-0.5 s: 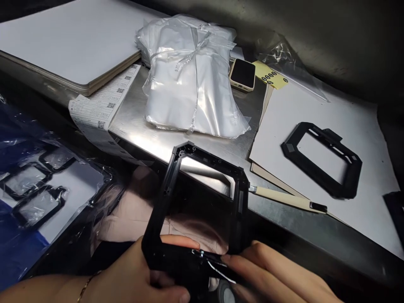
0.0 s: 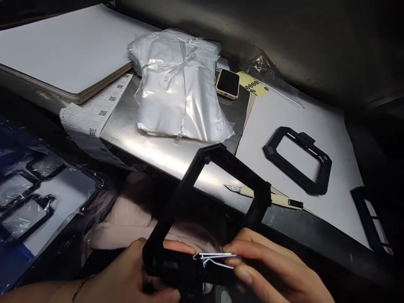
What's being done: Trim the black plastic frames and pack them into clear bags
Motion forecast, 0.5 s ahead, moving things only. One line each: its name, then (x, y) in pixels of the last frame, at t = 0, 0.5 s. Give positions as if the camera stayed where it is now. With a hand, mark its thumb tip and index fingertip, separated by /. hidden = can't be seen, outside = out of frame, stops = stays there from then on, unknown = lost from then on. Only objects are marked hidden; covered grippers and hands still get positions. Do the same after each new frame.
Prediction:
black plastic frame: (207, 219) (192, 226)

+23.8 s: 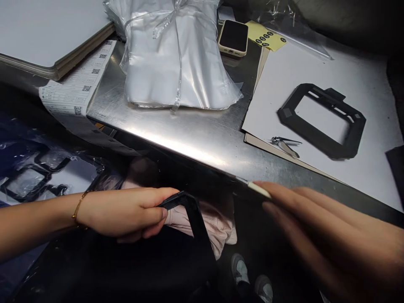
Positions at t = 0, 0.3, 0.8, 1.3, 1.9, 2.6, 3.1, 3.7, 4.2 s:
black plastic frame: (180, 227) (181, 226) (172, 217) (159, 229) (143, 208) (106, 201) (78, 196) (103, 181) outside
cream-handled craft knife: hidden (257, 152) (279, 163) stops
clear plastic bag: hidden hidden hidden hidden hidden (157, 47) (126, 46) (108, 75) outside
left hand: (169, 211)/(182, 196) (166, 209)/(180, 193) (168, 208)/(183, 201) (163, 199)/(175, 200) (130, 194)/(122, 197) (93, 172)/(105, 188) (94, 166)/(108, 168) (90, 131)/(83, 134) unknown

